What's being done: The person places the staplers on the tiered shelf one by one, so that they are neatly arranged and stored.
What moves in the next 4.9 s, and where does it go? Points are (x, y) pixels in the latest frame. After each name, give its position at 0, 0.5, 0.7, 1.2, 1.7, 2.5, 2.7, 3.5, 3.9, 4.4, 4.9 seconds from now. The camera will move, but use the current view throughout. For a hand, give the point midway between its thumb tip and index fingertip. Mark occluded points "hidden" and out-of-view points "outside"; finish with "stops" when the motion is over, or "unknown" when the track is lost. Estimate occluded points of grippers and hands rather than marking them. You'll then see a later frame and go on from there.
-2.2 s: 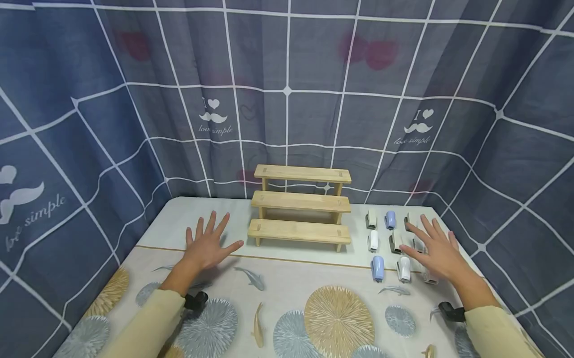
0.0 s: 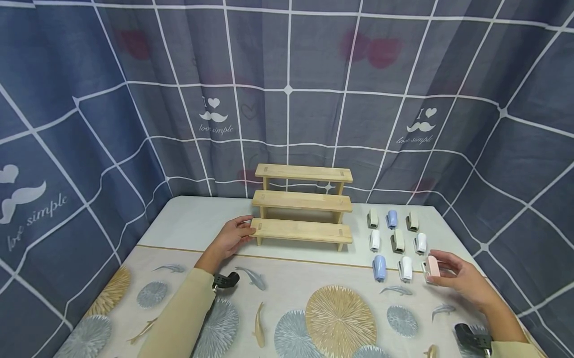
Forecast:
pink mini stapler: (432, 268) (432, 269) (433, 269) (432, 269) (431, 268) (421, 257) (416, 255) (385, 244) (367, 239) (350, 231) (334, 221)
right hand: (431, 269) (432, 273) (433, 273) (432, 274) (431, 272) (421, 259) (416, 256) (383, 246) (365, 240) (348, 232) (332, 222)

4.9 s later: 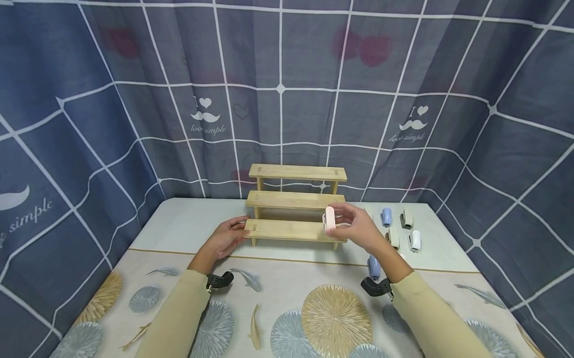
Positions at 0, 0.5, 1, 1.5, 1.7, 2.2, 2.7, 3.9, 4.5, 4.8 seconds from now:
pink mini stapler: (329, 220) (313, 209) (297, 199) (285, 186) (280, 181) (273, 166) stops
right hand: (327, 221) (309, 210) (293, 200) (280, 187) (275, 182) (268, 166) stops

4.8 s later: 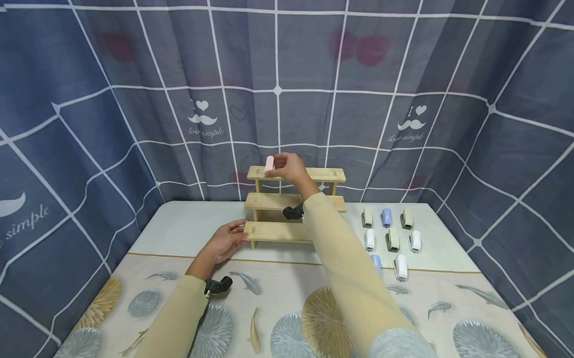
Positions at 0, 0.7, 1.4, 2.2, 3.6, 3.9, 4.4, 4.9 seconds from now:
right hand: (266, 165) (282, 167) (300, 178) (325, 198) (369, 232) (378, 238) (389, 246) (394, 252)

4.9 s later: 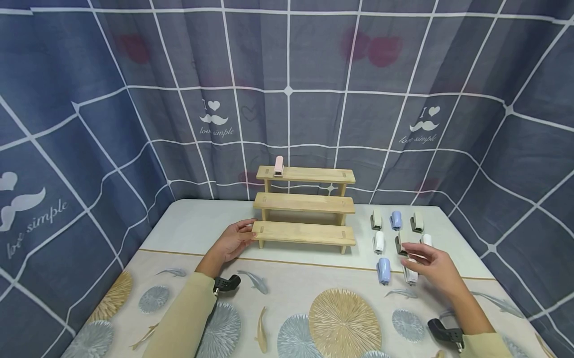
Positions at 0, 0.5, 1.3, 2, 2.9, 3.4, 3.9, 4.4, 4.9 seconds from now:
white mini stapler: (411, 272) (411, 272) (411, 271) (411, 270) (411, 270) (412, 269) (410, 266) (406, 261) (399, 257)
right hand: (404, 255) (405, 261) (410, 269) (411, 272) (411, 275) (410, 273) (409, 269) (405, 263) (395, 259)

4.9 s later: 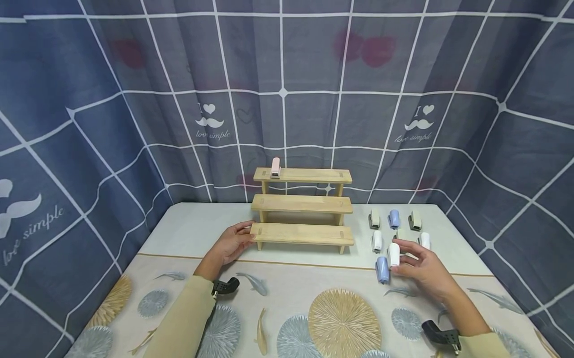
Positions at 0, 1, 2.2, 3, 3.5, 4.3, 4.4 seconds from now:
white mini stapler: (394, 256) (372, 247) (341, 230) (324, 212) (315, 196) (304, 175) (303, 173)
right hand: (393, 258) (371, 249) (340, 231) (322, 213) (314, 198) (301, 174) (301, 173)

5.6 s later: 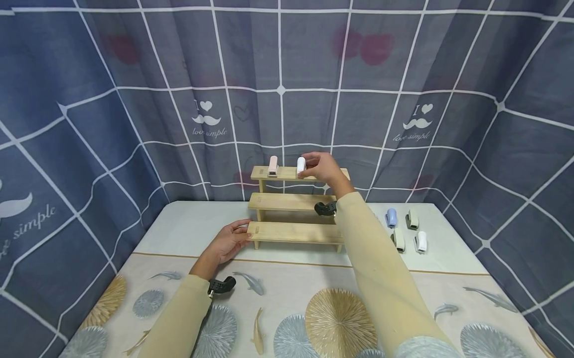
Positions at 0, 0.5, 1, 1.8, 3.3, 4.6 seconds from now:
right hand: (297, 166) (299, 168) (299, 168) (302, 166) (324, 185) (354, 215)

